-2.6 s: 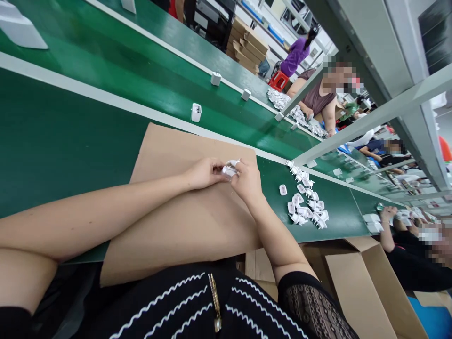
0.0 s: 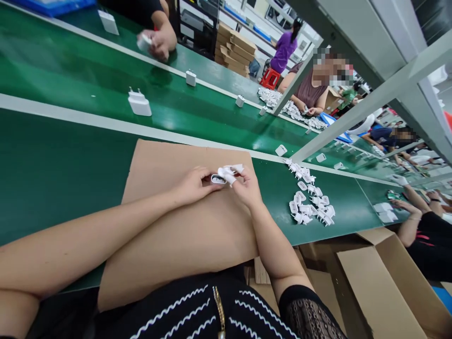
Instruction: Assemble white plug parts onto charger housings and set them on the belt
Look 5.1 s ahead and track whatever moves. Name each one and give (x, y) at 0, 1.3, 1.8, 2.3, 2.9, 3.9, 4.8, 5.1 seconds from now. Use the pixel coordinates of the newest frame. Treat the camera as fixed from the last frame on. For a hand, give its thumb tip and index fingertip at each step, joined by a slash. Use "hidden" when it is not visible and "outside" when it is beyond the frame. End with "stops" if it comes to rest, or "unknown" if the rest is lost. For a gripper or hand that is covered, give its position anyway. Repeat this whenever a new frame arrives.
white charger housing: (218, 179) (231, 195) (235, 173) (201, 148) (129, 95) stops
white charger housing: (281, 150) (281, 150) (281, 150) (281, 150) (260, 142) (229, 177) (226, 176) (232, 177)
white two-pin plug part: (227, 175) (233, 191) (232, 167) (196, 140) (122, 85) stops
left hand: (223, 185)/(218, 181) (222, 188)/(218, 178) (224, 171)/(217, 163) unknown
right hand: (226, 175)/(223, 169) (277, 191)/(294, 179) (313, 203)/(316, 195) (300, 185)/(299, 177) (281, 172)/(280, 164) (239, 181)/(227, 175) (237, 179)/(226, 174) (233, 181)/(226, 174)

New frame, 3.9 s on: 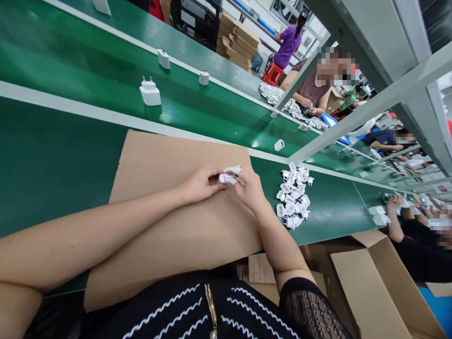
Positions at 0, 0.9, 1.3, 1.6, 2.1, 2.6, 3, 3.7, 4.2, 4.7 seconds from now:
white charger housing: (225, 179) (221, 177) (228, 179) (239, 174) (211, 121) (191, 118) stops
white charger housing: (279, 145) (279, 145) (279, 145) (279, 145) (279, 145) (235, 135) (228, 149) (230, 173) (233, 175) (229, 166)
white two-pin plug part: (230, 178) (226, 177) (232, 176) (240, 169) (210, 115) (191, 109) stops
white two-pin plug part: hidden hidden hidden hidden hidden (259, 178) (254, 182) (239, 173) (237, 173) (240, 165)
left hand: (229, 184)/(227, 181) (229, 184)/(227, 181) (230, 185)/(226, 182) (231, 176)/(225, 167) (214, 119)/(197, 107) (239, 141)/(242, 133) (241, 158)/(237, 151) (237, 180)/(230, 178) (236, 181)/(230, 178) (235, 171)/(231, 165)
right hand: (236, 181)/(223, 175) (234, 179)/(222, 173) (230, 181)/(222, 173) (264, 168)/(267, 160) (283, 179)/(281, 171) (255, 177)/(248, 168) (249, 183)/(246, 174) (240, 176)/(229, 166) (241, 177)/(229, 168) (250, 168)/(255, 152)

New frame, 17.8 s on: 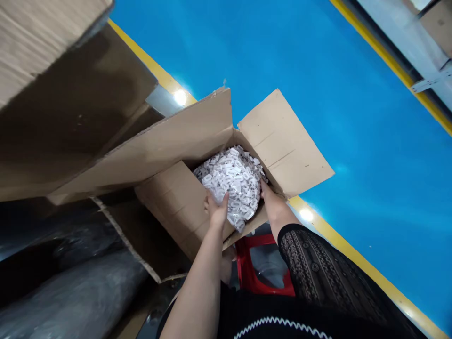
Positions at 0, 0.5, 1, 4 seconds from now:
left hand: (227, 193)/(207, 189) (216, 197)/(213, 193) (209, 200)/(209, 199) unknown

